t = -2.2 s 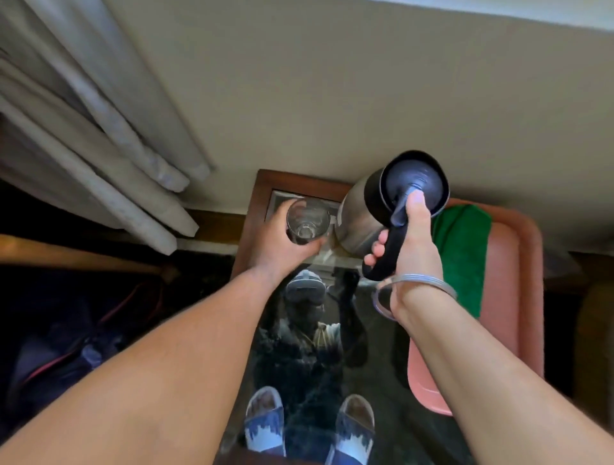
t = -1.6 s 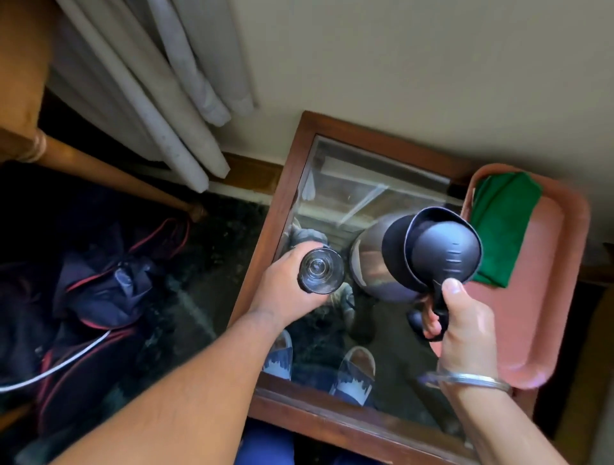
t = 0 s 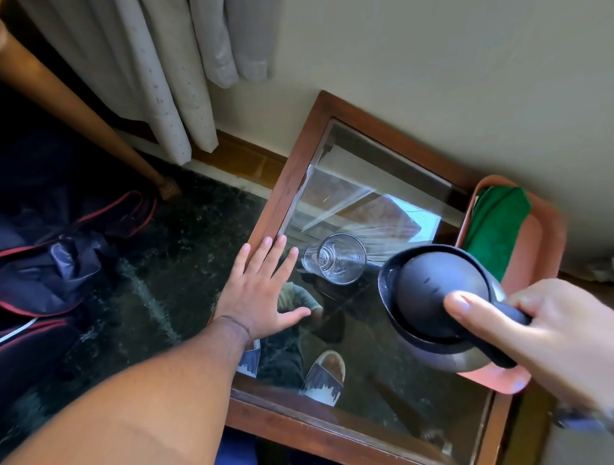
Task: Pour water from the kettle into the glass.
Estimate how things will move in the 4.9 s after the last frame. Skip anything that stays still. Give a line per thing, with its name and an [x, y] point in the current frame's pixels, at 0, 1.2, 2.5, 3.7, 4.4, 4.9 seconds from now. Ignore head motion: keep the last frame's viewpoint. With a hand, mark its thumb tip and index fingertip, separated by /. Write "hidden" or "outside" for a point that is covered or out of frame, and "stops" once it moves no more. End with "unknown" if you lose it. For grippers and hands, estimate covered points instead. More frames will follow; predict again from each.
steel kettle with black lid: [443, 305] [434, 286] [457, 271] [451, 267] [447, 264] [449, 288]
right hand: [439, 314]/[483, 386] [383, 280]/[496, 332] [398, 285]/[527, 311] [388, 284]/[510, 310] [383, 283]/[503, 304] [396, 260]/[500, 317]

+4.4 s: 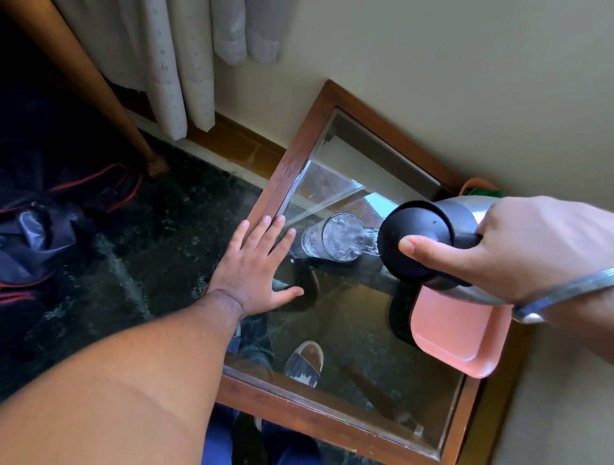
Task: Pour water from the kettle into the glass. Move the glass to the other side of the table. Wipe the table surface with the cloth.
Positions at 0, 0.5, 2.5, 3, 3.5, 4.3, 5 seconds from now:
steel kettle with black lid: [446, 245] [445, 269] [458, 172] stops
folded green cloth: [483, 193] [483, 193] [483, 193] [516, 301] [372, 298] [354, 324] [339, 185]
left hand: [302, 288]/[288, 229] [302, 288]/[288, 228] [350, 216]/[339, 151] [292, 283]/[280, 217] [297, 280]/[283, 214] [296, 282]/[281, 216] [299, 297]/[273, 213]
right hand: [400, 248]/[503, 274] [413, 228]/[496, 289] [456, 257]/[467, 280] [515, 309]/[470, 286] [377, 327]/[414, 303] [328, 351]/[324, 320] [314, 196]/[315, 161]

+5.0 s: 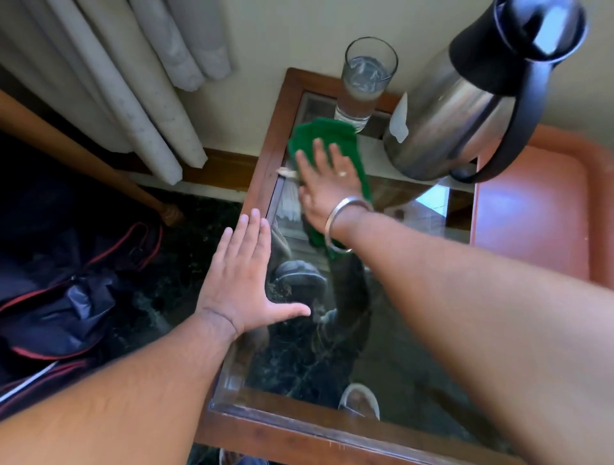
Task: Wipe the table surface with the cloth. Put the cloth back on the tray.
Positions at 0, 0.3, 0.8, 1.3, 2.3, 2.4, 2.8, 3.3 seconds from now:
folded green cloth: [326, 168] [341, 184] [366, 189] [411, 236] [361, 369] [362, 372] [533, 331] [529, 224]
left hand: [312, 308]/[263, 220] [312, 310]/[258, 217] [314, 307]/[263, 218] [314, 160]/[306, 126] [348, 246]/[327, 196] [352, 260]/[331, 211] [342, 253]/[328, 211] [342, 258]/[324, 217]
right hand: [303, 189]/[295, 151] [334, 201]/[315, 168] [340, 202]/[338, 167] [377, 232]/[385, 200] [371, 399]/[406, 359] [365, 424]/[396, 411] [568, 319]/[538, 302] [542, 261]/[562, 252]

